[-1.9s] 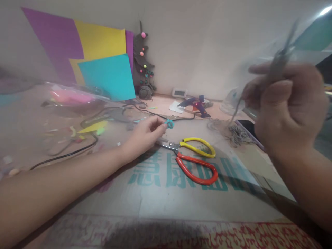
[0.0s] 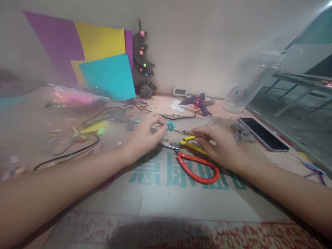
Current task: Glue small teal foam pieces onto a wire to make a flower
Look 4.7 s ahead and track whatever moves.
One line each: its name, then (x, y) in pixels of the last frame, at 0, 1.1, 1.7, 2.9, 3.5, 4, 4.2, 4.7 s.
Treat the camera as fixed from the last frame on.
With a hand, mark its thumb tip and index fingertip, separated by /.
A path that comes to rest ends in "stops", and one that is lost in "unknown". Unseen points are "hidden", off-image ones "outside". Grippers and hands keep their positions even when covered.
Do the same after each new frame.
teal foam flower: (170, 126) (173, 131) (170, 127) (178, 133) (180, 138) stops
left hand: (166, 126)/(164, 130) (168, 131)/(168, 133) (167, 127)/(164, 131) (178, 139)/(173, 141) (175, 141)/(182, 135) (174, 139)/(178, 136) (176, 141)/(178, 131) (175, 138)/(177, 136)
right hand: (195, 139)/(190, 134) (195, 139)/(190, 135) (200, 135)/(192, 131) (183, 136)/(183, 140) (185, 137)/(186, 143) (185, 140)/(184, 143) (185, 140)/(184, 142) (183, 141)/(186, 146)

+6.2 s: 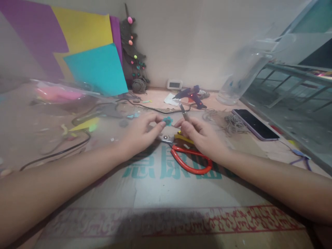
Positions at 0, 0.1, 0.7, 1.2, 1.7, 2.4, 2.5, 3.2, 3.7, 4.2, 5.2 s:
teal foam flower: (168, 121) (160, 112) (169, 125) (169, 121) (168, 123) (163, 114) (163, 115) (165, 117) (169, 125) (170, 127) (168, 121)
brown pointed craft tool: (186, 118) (184, 114) (164, 105) (155, 109) stops
left hand: (164, 123)/(162, 127) (158, 115)/(157, 121) (165, 125)/(163, 128) (163, 122)/(162, 127) (164, 121)/(162, 129) (161, 115)/(156, 116) (162, 116)/(158, 117) (163, 118)/(160, 122) (166, 126)/(164, 129) (167, 128)/(165, 132) (164, 124)/(164, 127)
right hand: (181, 122)/(177, 129) (188, 114)/(177, 120) (170, 108)/(164, 104) (170, 105)/(170, 117) (169, 121)/(172, 125) (168, 128)/(166, 123) (169, 126)/(169, 127) (174, 118)/(168, 112) (178, 111)/(176, 107) (176, 113)/(173, 110) (172, 118)/(171, 120)

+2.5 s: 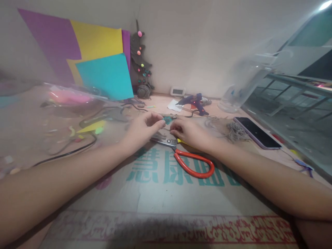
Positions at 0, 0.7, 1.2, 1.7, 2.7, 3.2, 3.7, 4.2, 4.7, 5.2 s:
teal foam flower: (168, 120) (169, 123) (173, 130) (174, 132) (171, 127) (172, 131) (171, 129) (170, 125) stops
left hand: (166, 122)/(162, 122) (167, 124)/(164, 128) (169, 131)/(167, 134) (171, 133)/(168, 137) (168, 130)/(167, 132) (171, 131)/(168, 136) (170, 128)/(168, 134) (169, 126)/(166, 130) stops
right hand: (172, 131)/(171, 132) (178, 123)/(172, 118) (182, 117)/(180, 113) (180, 119)/(177, 116) (176, 124)/(174, 126) (172, 128)/(174, 131) (173, 129)/(174, 131) (175, 124)/(173, 121) (185, 123)/(176, 121) (184, 124)/(176, 121)

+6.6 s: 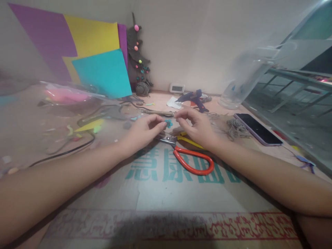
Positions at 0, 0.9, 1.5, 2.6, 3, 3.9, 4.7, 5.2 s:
teal foam flower: (169, 123) (169, 123) (169, 124) (171, 133) (169, 133) (167, 130) (171, 127) (170, 124)
left hand: (168, 123)/(165, 127) (169, 123)/(165, 127) (169, 124)/(166, 128) (170, 128)/(173, 125) (169, 129)/(168, 130) (165, 125)/(166, 127) (168, 128)/(164, 131) (166, 126)/(166, 129)
right hand: (179, 119)/(175, 119) (185, 124)/(178, 118) (181, 120)/(183, 122) (171, 126)/(176, 123) (170, 129)/(175, 125) (169, 131)/(170, 132) (173, 123)/(174, 130) (173, 124)/(173, 127)

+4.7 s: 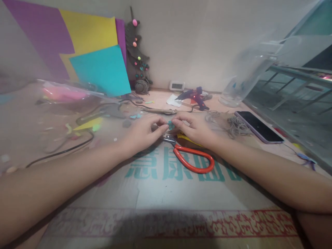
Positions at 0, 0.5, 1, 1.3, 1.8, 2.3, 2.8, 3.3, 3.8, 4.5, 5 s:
blue hot glue gun: (192, 93) (192, 93) (192, 93) (192, 93) (192, 93) (191, 94) (203, 76) (207, 118) (200, 125) stops
left hand: (168, 126)/(164, 130) (166, 124)/(166, 127) (162, 121)/(161, 127) (166, 121)/(164, 127) (166, 123)/(163, 129) (166, 123)/(164, 129) (165, 122)/(162, 128) (164, 122)/(161, 127) stops
right hand: (173, 121)/(174, 128) (173, 122)/(173, 125) (172, 124)/(172, 127) (173, 122)/(173, 126) (201, 93)/(206, 99) (191, 104)/(195, 104) (195, 91)/(194, 92) (197, 126)/(196, 129) (190, 132)/(201, 131) stops

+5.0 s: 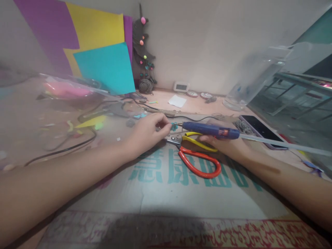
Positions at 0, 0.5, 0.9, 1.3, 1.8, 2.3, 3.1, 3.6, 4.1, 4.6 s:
teal foam flower: (174, 127) (174, 127) (173, 126) (173, 125) (173, 126) (173, 126) (172, 125) (165, 114) stops
blue hot glue gun: (211, 130) (211, 129) (211, 129) (211, 129) (211, 130) (210, 130) (236, 97) (199, 92) (197, 94) (197, 94)
short piece of twine: (196, 128) (196, 128) (196, 128) (196, 128) (196, 128) (196, 128) (196, 128) (196, 128) (196, 128) (170, 130)
left hand: (169, 126)/(167, 130) (169, 126)/(167, 130) (169, 124)/(166, 130) (168, 124)/(166, 129) (169, 124)/(165, 129) (169, 124)/(165, 130) (170, 123)/(166, 128) (163, 113)/(160, 120) stops
right hand: (195, 135)/(206, 135) (195, 134)/(206, 135) (196, 133)/(206, 135) (196, 134)/(206, 135) (195, 134)/(206, 135) (197, 135)/(206, 136) (229, 101)/(211, 113) (194, 99)/(196, 99) (205, 102)/(206, 100) (176, 129)/(175, 132)

